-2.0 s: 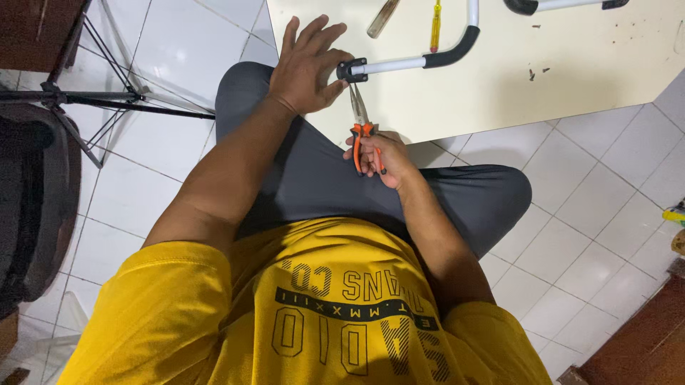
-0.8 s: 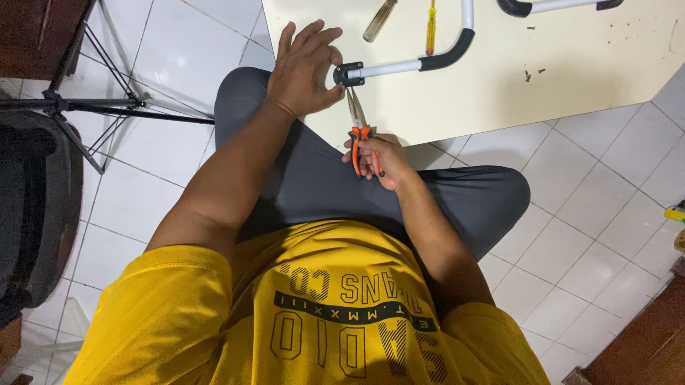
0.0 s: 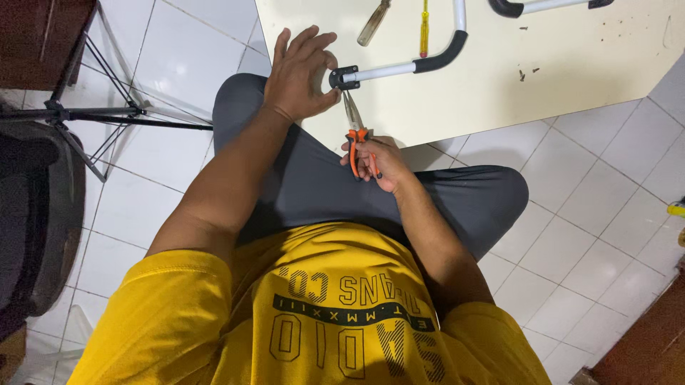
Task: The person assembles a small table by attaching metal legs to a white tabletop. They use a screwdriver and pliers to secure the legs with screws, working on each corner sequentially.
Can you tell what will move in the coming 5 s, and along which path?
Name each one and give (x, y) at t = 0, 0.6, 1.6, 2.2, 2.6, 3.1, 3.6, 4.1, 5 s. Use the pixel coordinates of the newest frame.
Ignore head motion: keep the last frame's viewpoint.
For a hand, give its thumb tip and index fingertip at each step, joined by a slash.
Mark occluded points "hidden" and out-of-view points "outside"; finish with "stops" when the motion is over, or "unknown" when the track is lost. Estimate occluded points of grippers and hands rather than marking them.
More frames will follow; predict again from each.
orange-handled needle-nose pliers: (358, 136) (402, 74) (409, 10) stops
small dark screw: (522, 78) (522, 78) (522, 78) (522, 78) (522, 78) (532, 110) (524, 105) (513, 107) hidden
left hand: (335, 94)/(331, 72) (333, 94)/(328, 72) (337, 95)/(332, 73) (342, 107)/(336, 86) (344, 105)/(338, 82) (343, 107)/(339, 84) (342, 105)/(339, 82) stops
right hand: (359, 142)/(346, 141) (398, 93)/(391, 80) (386, 77)/(405, 42) (378, 117)/(393, 82) (520, 92)/(528, 85) (523, 96)/(520, 99) (529, 109)/(521, 98) (510, 111)/(512, 101) (501, 84)/(504, 86)

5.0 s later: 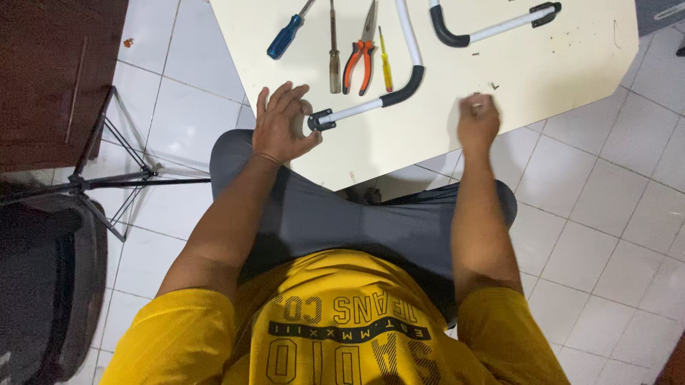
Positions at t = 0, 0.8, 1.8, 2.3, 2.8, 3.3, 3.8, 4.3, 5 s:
blue-handled screwdriver: (295, 21) (295, 21) (295, 21) (295, 21) (301, 19) (308, 29) (321, 58) stops
small yellow screwdriver: (385, 60) (385, 60) (385, 60) (385, 60) (385, 60) (385, 60) (385, 60) (384, 55) (373, 124)
left hand: (317, 136)/(307, 115) (314, 136)/(305, 115) (317, 131)/(306, 115) (321, 132)/(306, 115) (323, 132)/(312, 101) (324, 129)/(309, 111) (322, 126)/(306, 112) (322, 129)/(311, 90) (319, 132)/(310, 90)
right hand: (465, 98)/(469, 99) (452, 109)/(453, 111) (451, 111)/(452, 112) (349, 86)/(350, 78) (271, 74)/(268, 32) (307, 71)/(298, 44) (319, 84)/(332, 52) (383, 68)/(389, 54) (382, 125)/(376, 124)

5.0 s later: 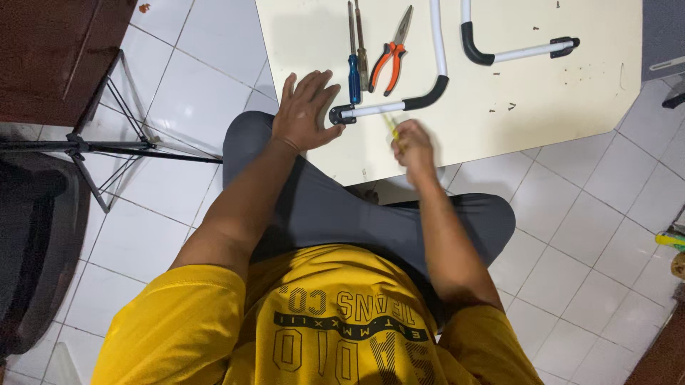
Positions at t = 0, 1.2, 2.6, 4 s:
blue-handled screwdriver: (353, 58) (353, 58) (353, 58) (379, 139)
small yellow screwdriver: (393, 129) (363, 136) (447, 105) (455, 91)
left hand: (340, 130)/(337, 87) (340, 128)/(335, 84) (339, 129)/(334, 87) (365, 112)/(366, 100)
right hand: (401, 131)/(395, 129) (361, 144)/(369, 141) (441, 116)/(454, 103) (383, 149)/(381, 148)

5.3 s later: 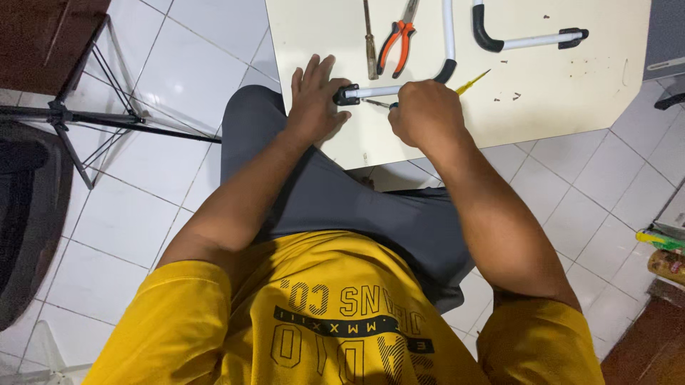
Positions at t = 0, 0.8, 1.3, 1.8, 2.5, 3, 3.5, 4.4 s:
blue-handled screwdriver: (390, 106) (381, 98) (376, 84) (375, 84) (376, 86) (377, 90) (377, 91) (374, 62)
left hand: (348, 121)/(347, 85) (350, 116)/(297, 50) (352, 118)/(300, 51) (352, 120)/(299, 54) (352, 120)/(299, 55) (351, 121)/(300, 56) (350, 121)/(298, 56) (365, 39)/(369, 9)
right hand: (399, 113)/(411, 115) (393, 104)/(405, 102) (394, 88)/(400, 84) (401, 84)/(403, 78) (404, 86)/(403, 84) (399, 95)/(403, 90) (399, 96)/(404, 93) (364, 49)/(367, 46)

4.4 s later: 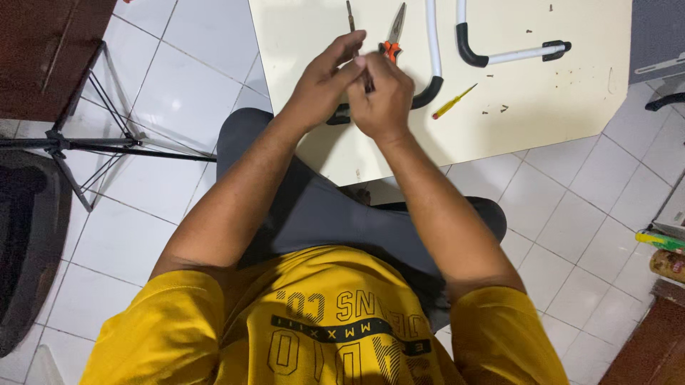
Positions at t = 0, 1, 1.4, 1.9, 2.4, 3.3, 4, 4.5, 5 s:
blue-handled screwdriver: (368, 83) hidden hidden hidden hidden (431, 83) (421, 59) stops
white tabletop with metal legs: (447, 60) (447, 60) (447, 60) (447, 60) (447, 60) (447, 60) (472, 60) (453, 69) (463, 79)
left hand: (359, 62)/(362, 35) (419, 85)/(385, 60) (429, 79)/(389, 82) (408, 67)/(384, 74) (435, 61)/(418, 37) (315, 95)/(265, 69) (308, 80)/(261, 45) (294, 64)/(251, 19) (277, 46)/(233, 7)
right hand: (358, 72)/(361, 69) (335, 105)/(352, 74) (346, 111)/(350, 83) (340, 107)/(341, 82) (350, 94)/(359, 76) (410, 109)/(413, 91) (499, 156)/(525, 161) (474, 173)/(462, 171) (451, 187)/(432, 188)

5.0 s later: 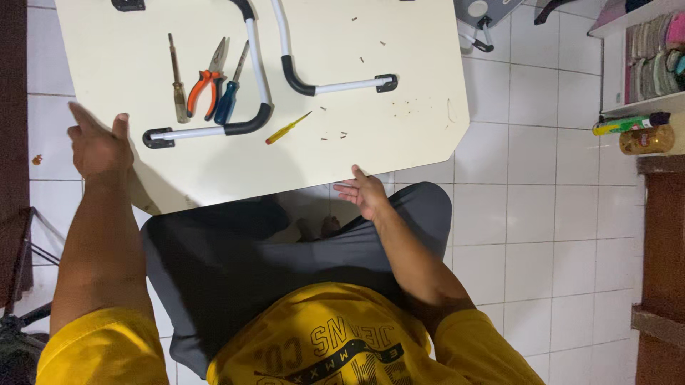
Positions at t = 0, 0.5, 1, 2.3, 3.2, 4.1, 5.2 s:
white tabletop with metal legs: (270, 73) (279, 64) (278, 56) (291, 52) (286, 58) (276, 59) (266, 69)
left hand: (125, 121)/(67, 108) (206, 153)/(142, 138) (206, 154)/(138, 129) (224, 172)/(164, 144) (223, 170)/(160, 148) (207, 169)/(142, 147) (255, 157)/(247, 136)
right hand: (355, 165)/(345, 174) (392, 141)/(391, 141) (422, 132)/(462, 131) (428, 130)/(463, 129) (426, 133)/(454, 133) (421, 140)/(451, 148) (354, 146)/(351, 136)

